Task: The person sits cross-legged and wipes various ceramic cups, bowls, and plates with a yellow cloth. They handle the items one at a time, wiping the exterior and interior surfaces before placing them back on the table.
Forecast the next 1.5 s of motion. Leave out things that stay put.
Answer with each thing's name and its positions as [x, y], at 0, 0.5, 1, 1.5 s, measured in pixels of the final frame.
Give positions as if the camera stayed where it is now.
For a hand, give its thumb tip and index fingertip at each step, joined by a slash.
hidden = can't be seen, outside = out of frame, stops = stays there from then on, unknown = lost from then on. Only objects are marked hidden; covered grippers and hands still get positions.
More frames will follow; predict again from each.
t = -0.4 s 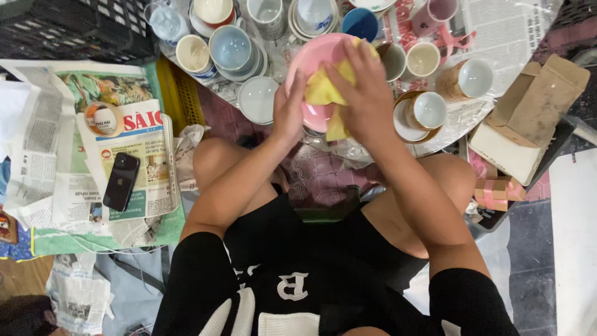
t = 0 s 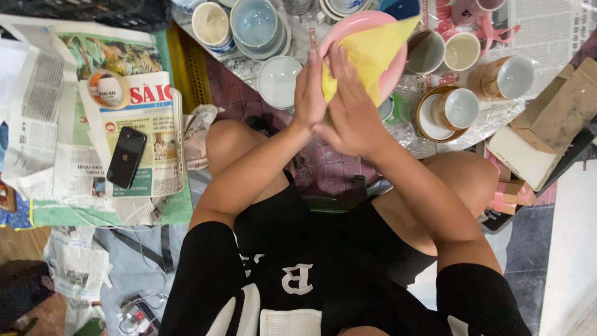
pink plate: [363, 58] [356, 64] [336, 53] [355, 79]
yellow cloth: [366, 58] [375, 53] [353, 71] [359, 86]
left hand: [310, 56]/[335, 47] [308, 53]/[331, 40] [280, 37]/[315, 28] [306, 65]/[322, 50]
right hand: [313, 121]/[332, 71] [340, 103]/[365, 39] [318, 136]/[324, 81] [299, 140]/[314, 71]

